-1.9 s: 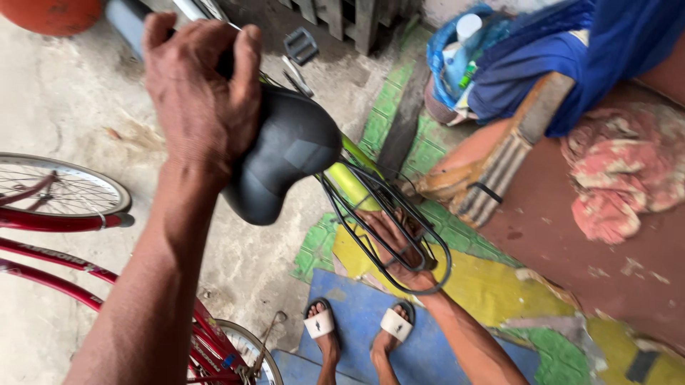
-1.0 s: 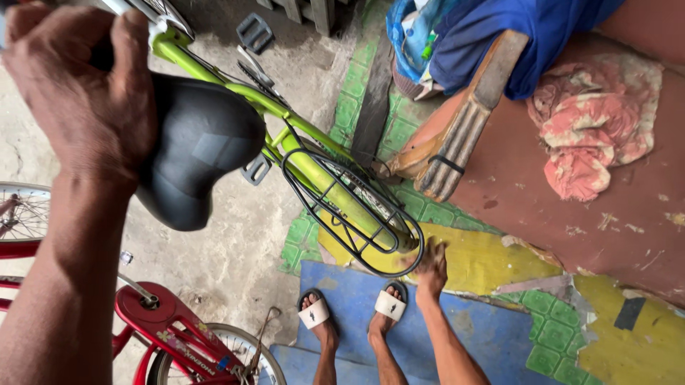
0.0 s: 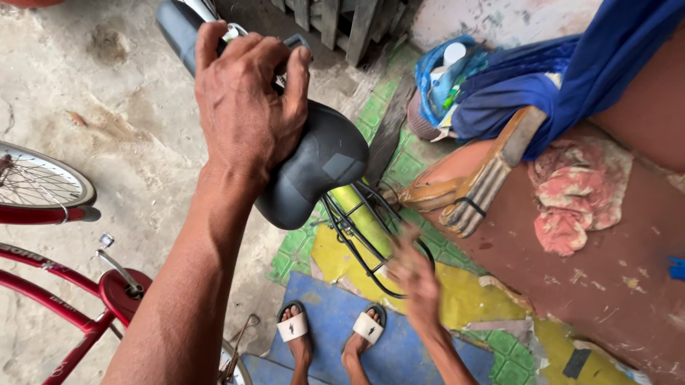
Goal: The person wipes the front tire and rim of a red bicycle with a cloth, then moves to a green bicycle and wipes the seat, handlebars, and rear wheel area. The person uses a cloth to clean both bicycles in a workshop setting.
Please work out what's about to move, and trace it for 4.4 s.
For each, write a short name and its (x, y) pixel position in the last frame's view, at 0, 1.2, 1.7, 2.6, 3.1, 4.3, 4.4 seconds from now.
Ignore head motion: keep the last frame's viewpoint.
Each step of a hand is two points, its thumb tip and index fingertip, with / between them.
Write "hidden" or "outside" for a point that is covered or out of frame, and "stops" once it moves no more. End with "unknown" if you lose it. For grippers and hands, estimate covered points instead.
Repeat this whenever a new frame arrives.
small brown cleaning rag: (405, 235) (364, 228) (365, 201) hidden hidden (376, 113) (368, 106)
left hand: (301, 52)/(288, 70) (312, 55)/(301, 67) (311, 56)/(302, 67) (305, 54)/(297, 74) (307, 51)/(300, 67) (334, 36)/(328, 11) (330, 52)/(324, 24)
right hand: (408, 275)/(409, 252) (391, 248)/(375, 225) (377, 170)/(375, 159) (349, 150)/(348, 132) (328, 192)/(327, 165) (293, 103)/(293, 60) (291, 108)/(290, 68)

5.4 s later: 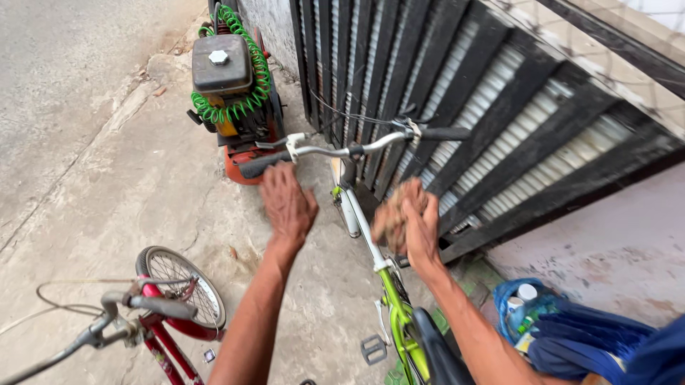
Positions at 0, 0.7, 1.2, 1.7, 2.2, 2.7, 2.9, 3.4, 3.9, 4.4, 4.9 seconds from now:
small brown cleaning rag: (392, 221) (327, 160) (368, 152) (298, 149) (317, 142) (341, 111) (352, 127) (379, 132) (361, 195) (354, 176) (369, 204)
left hand: (309, 191)/(292, 167) (282, 179)/(280, 181) (285, 180)/(284, 181) (284, 183)/(283, 184) (288, 187)/(287, 187) (297, 186)/(289, 170) (324, 172)/(309, 143) (340, 169)/(326, 171) (339, 170)/(326, 170) (335, 172)/(329, 165) (339, 170)/(327, 170)
right hand: (406, 199)/(409, 194) (336, 164)/(331, 152) (372, 159)/(373, 144) (296, 148)/(290, 140) (316, 133)/(313, 142) (348, 101)/(344, 111) (367, 134)/(358, 122) (403, 137)/(391, 127) (366, 196)/(372, 186) (347, 189)/(349, 179) (355, 203)/(357, 207)

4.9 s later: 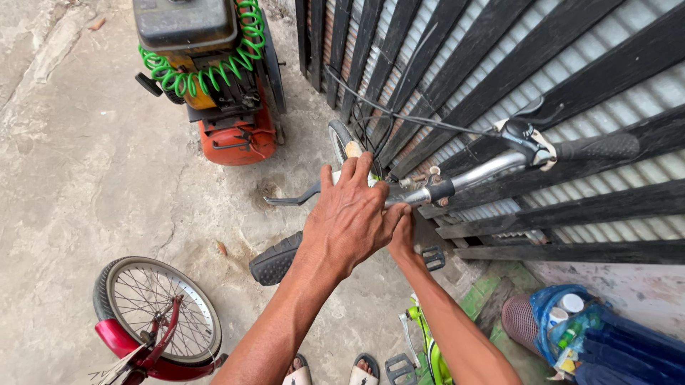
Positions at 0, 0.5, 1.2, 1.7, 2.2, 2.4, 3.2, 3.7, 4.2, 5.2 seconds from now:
small brown cleaning rag: (402, 209) (410, 200) (408, 189) (402, 195) (406, 230) (404, 241) (406, 242) (403, 261) (407, 272) (416, 295)
left hand: (404, 210)/(377, 200) (404, 212)/(380, 198) (398, 213)/(378, 199) (405, 210)/(391, 189) (402, 212)/(379, 199) (404, 214)/(379, 202) (405, 222)/(378, 208) (404, 221)/(377, 207) (411, 217)/(383, 211) (410, 222)/(380, 213)
right hand: (385, 208)/(386, 210) (398, 212)/(397, 205) (443, 176)/(412, 177) (432, 197)/(417, 187) (435, 210)/(419, 214) (419, 216)/(408, 215) (381, 225)/(388, 210) (393, 265)/(410, 244) (400, 260)/(394, 246) (419, 327)/(415, 317)

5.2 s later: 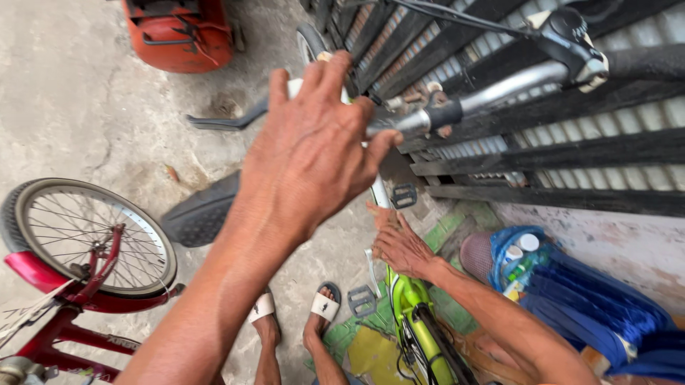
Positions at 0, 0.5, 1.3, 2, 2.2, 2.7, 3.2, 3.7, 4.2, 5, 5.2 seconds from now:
small brown cleaning rag: (383, 227) (392, 262) (415, 275) (412, 275) (405, 263) (375, 188) (385, 203) (438, 266) (475, 344) (509, 355) (490, 360)
left hand: (393, 140)/(354, 127) (390, 140)/(353, 127) (379, 146)/(337, 136) (369, 143)/(333, 127) (365, 143)/(330, 129) (382, 142)/(345, 128) (389, 141)/(351, 132) (362, 136)/(332, 103) (436, 289)/(454, 270) outside/(499, 367) (522, 372)/(487, 359)
right hand: (383, 258)/(379, 248) (404, 302)/(396, 291) (417, 288)/(412, 263) (412, 294)/(403, 274) (403, 281)/(398, 266) (374, 196)/(372, 179) (390, 216)/(385, 202) (443, 268)/(437, 257) (483, 373)/(494, 339) (528, 369)/(539, 344) (489, 362)/(485, 353)

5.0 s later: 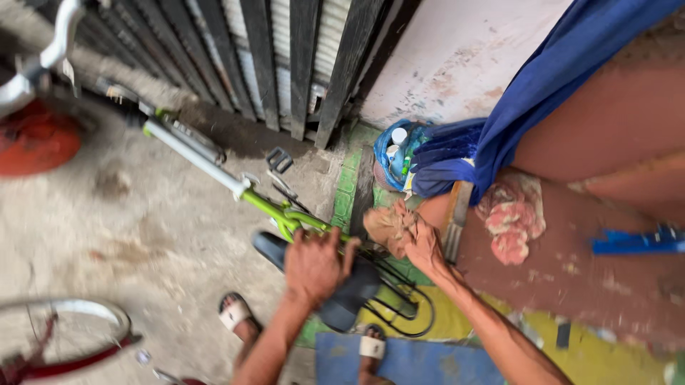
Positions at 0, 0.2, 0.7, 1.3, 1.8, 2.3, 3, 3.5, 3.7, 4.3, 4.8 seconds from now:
small brown cleaning rag: (385, 227) (400, 244) (380, 263) (390, 267) (422, 281) (394, 269) (397, 278) (399, 284) (399, 290) (396, 312) (374, 282)
left hand: (356, 236)/(334, 233) (347, 224)/(325, 233) (350, 229)/(326, 240) (323, 281)/(297, 275) (392, 278)/(374, 258) (395, 277)/(376, 257) (406, 269)/(383, 247) (411, 266)/(387, 246) (412, 266)/(388, 247) (409, 265)/(387, 245) (352, 284)/(358, 261)
right hand: (406, 229)/(400, 204) (398, 246)/(394, 242) (388, 273)/(380, 259) (400, 275)/(396, 261) (442, 302)/(440, 288) (382, 270)/(376, 262) (426, 282)/(421, 270) (400, 299)/(397, 291) (382, 284)/(381, 277) (408, 327)/(394, 311) (377, 288)/(366, 275)

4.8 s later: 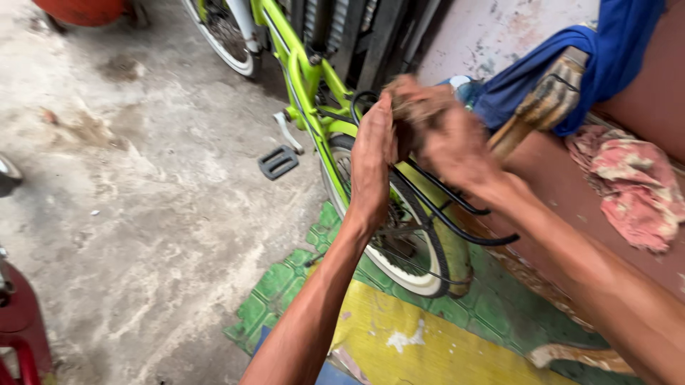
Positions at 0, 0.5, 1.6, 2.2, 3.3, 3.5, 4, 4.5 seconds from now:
small brown cleaning rag: (412, 110) (279, 146) (300, 135) (318, 154) (313, 153) (317, 161) (328, 177) (318, 129)
left hand: (371, 118)/(388, 102) (261, 128)/(262, 117) (298, 132)/(292, 121) (323, 155)/(323, 144) (307, 155)/(309, 147) (301, 157)/(325, 147) (317, 173)/(343, 174) (326, 134)/(312, 121)
right hand: (415, 118)/(401, 96) (375, 130)/(388, 88) (378, 138)/(389, 95) stops

